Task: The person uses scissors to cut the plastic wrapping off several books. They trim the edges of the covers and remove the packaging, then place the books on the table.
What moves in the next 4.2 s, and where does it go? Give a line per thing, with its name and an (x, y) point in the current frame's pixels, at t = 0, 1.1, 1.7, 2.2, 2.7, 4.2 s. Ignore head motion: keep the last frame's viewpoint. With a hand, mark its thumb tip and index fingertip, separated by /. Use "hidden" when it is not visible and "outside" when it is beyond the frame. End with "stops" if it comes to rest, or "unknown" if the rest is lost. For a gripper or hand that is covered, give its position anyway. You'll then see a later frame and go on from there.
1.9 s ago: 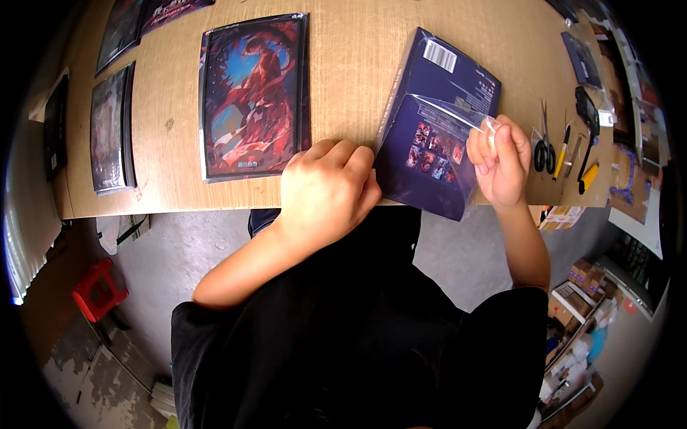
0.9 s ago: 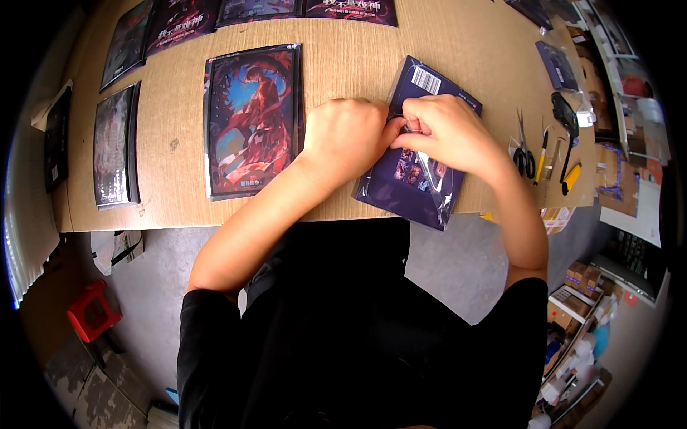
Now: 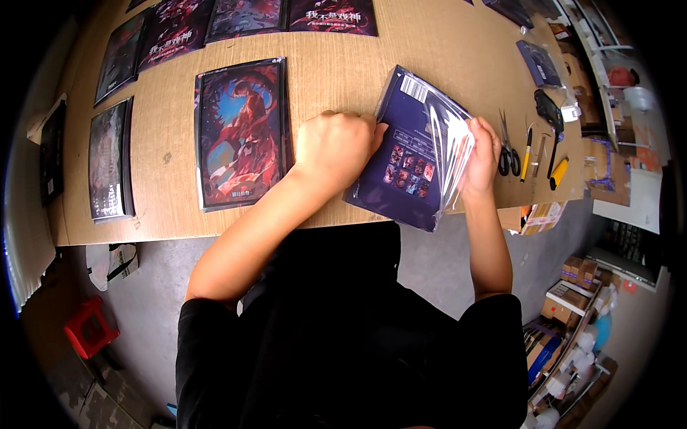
purple cardboard box: (410, 148) (406, 150) (406, 152) (413, 155) (416, 151) (401, 176)
clear plastic wrap: (451, 152) (447, 158) (449, 161) (456, 171) (461, 165) (449, 180)
left hand: (381, 129)/(356, 137) (368, 132)/(350, 137) (364, 144)/(356, 142) (364, 208)/(383, 174) (360, 205)/(396, 167) (329, 71)/(310, 60)
right hand: (471, 118)/(474, 140) (423, 75)/(424, 93) (429, 71)/(433, 94) (433, 73)/(439, 100) (442, 67)/(441, 87) (387, 105)/(412, 120)

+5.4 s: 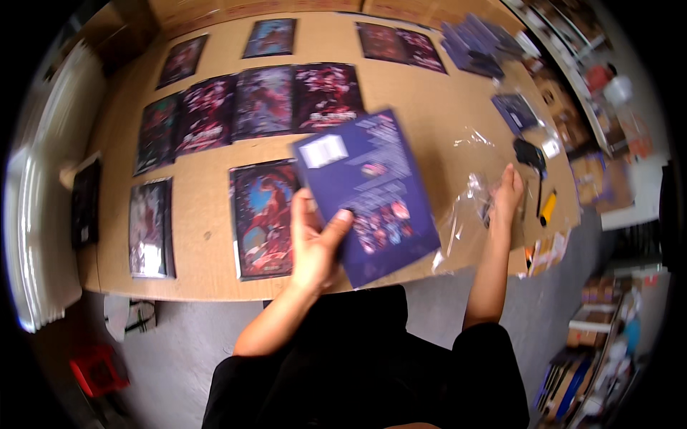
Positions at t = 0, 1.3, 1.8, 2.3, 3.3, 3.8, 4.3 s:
purple cardboard box: (367, 195) (383, 220) (387, 216) (442, 223) (411, 272) (422, 292) (422, 285)
clear plastic wrap: (466, 204) (518, 107) (510, 106) stops
left hand: (347, 212)/(326, 188) (371, 228)/(363, 201) (352, 213)/(359, 202) (370, 261)/(363, 259) (400, 324)/(458, 178) (426, 330)/(478, 186) (425, 326)/(470, 183)
right hand: (509, 163)/(501, 172) (532, 128)/(537, 125) (437, 251)/(438, 210) (462, 253)/(478, 212) (425, 296)/(424, 245) (436, 312)/(443, 254) (442, 307)/(450, 249)

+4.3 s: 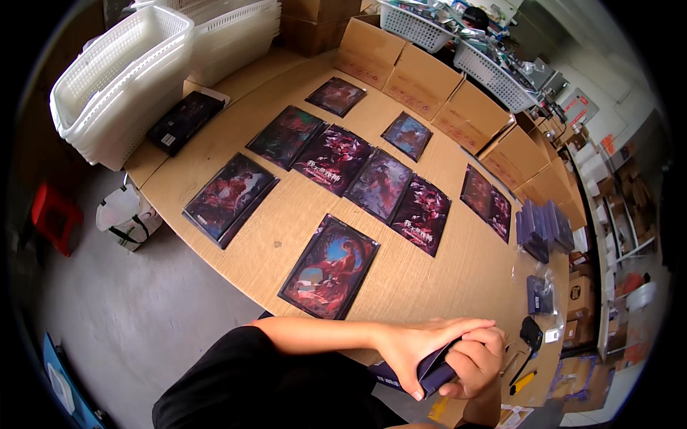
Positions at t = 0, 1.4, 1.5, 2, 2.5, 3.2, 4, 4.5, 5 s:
purple cardboard box: (425, 372) (460, 373) (457, 373) (455, 374) (449, 372) (441, 371) (440, 357) (428, 353) (425, 369)
stack of purple illustrated packets: hidden (443, 392) (441, 390) (427, 375) (431, 373) (451, 370) (464, 360) (460, 348) (452, 374)
left hand: (411, 401)/(490, 323) (399, 412)/(430, 397) (392, 410)/(431, 387) (384, 392)/(438, 368) (409, 390)/(410, 372) (406, 375)/(423, 373) (410, 363)/(428, 338) (398, 358)/(426, 333) (390, 362)/(423, 341)
right hand: (433, 391)/(454, 359) (484, 413)/(490, 380) (488, 406)/(498, 375) (476, 398)/(482, 375) (482, 378)/(481, 358) (478, 378)/(476, 368) (475, 377)/(476, 355) (478, 365)/(471, 340) (466, 393)/(466, 359)

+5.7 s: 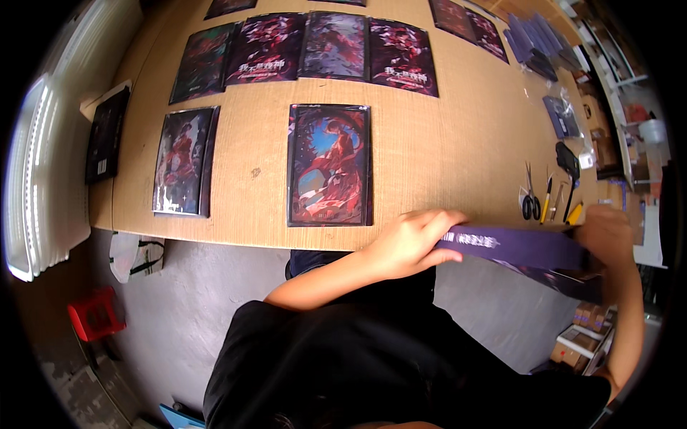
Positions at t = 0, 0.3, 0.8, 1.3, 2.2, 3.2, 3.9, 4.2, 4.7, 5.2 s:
purple cardboard box: (510, 253) (456, 289) (63, 208) (94, 156) (92, 145) stops
stack of purple illustrated packets: (593, 273) (580, 275) (512, 158) (486, 190) (446, 180) (448, 180) (458, 182) (463, 171) stops
purple illustrated packet: hidden hidden hidden hidden hidden hidden (446, 183) (439, 194) (422, 188) (381, 199)
black-handled scissors: (530, 197) (530, 197) (530, 197) (530, 197) (530, 197) (530, 197) (530, 197) (530, 197) (519, 189) (521, 186)
left hand: (450, 259)/(451, 218) (366, 319)/(355, 260) (70, 278)/(73, 271) (63, 209)/(71, 210) (120, 236)/(110, 243) (266, 216)/(252, 210) (432, 232)/(439, 189) (438, 227)/(435, 202) (415, 226)/(417, 208) (364, 241)/(364, 214)
right hand: (559, 255)/(572, 233) (568, 274)/(574, 248) (556, 166)/(546, 154) (518, 161)/(512, 155) (513, 131)/(510, 125) (469, 140)/(473, 133) (474, 194)/(483, 181) (480, 213)/(492, 195) (517, 197)/(523, 189) (517, 199)/(526, 188)

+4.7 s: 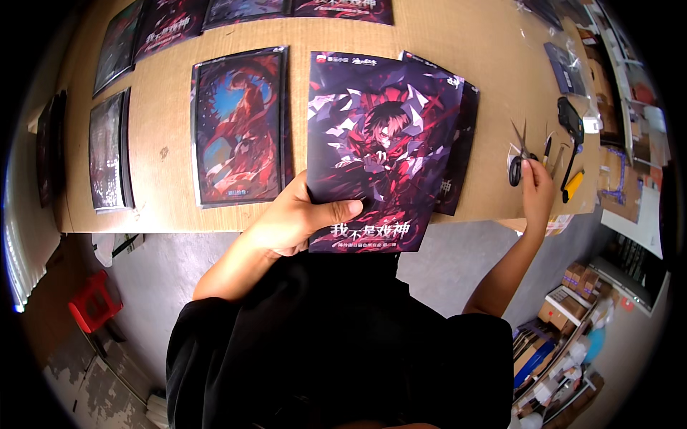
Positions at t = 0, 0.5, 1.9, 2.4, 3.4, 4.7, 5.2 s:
purple illustrated packet: (378, 150) (317, 167) (326, 210) (322, 210) (326, 216) (334, 223) (334, 223)
black-handled scissors: (523, 157) (525, 154) (457, 205) (455, 209) (450, 229) (439, 227) (437, 228)
left hand: (362, 205)/(370, 177) (291, 223)/(295, 186) (297, 239)/(303, 203) (292, 240)/(299, 203) (291, 245)/(302, 208) (296, 254)/(308, 215) (296, 253)/(308, 216)
right hand: (519, 166)/(527, 157) (519, 168)/(531, 156) (451, 262)/(458, 203) (450, 261)/(457, 212) (452, 280)/(447, 222) (436, 269)/(433, 219) (432, 267)/(433, 222)

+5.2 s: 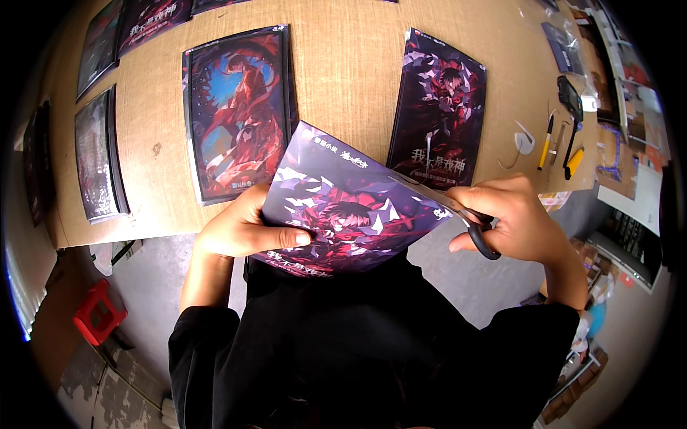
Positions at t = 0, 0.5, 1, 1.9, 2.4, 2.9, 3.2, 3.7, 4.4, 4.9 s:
black-handled scissors: (456, 210) (450, 208) (439, 201) (440, 205) (441, 202) (425, 195) (427, 197) (418, 189) (409, 187) (566, 94)
left hand: (307, 244)/(316, 203) (315, 249)/(325, 207) (316, 246)/(322, 219) (311, 257)/(323, 207) (313, 256)/(324, 207) (322, 247)/(328, 223) (323, 248)/(330, 221) (326, 250)/(334, 222) (327, 248)/(332, 223) (313, 235)/(322, 195)
right hand: (449, 251)/(450, 204) (449, 250)/(446, 205) (437, 247)/(433, 199) (432, 248)/(432, 201) (431, 244)/(436, 202) (417, 242)/(411, 184) (417, 243)/(415, 190) (404, 241)/(392, 185) (397, 231)/(408, 200) (535, 107)/(546, 95)

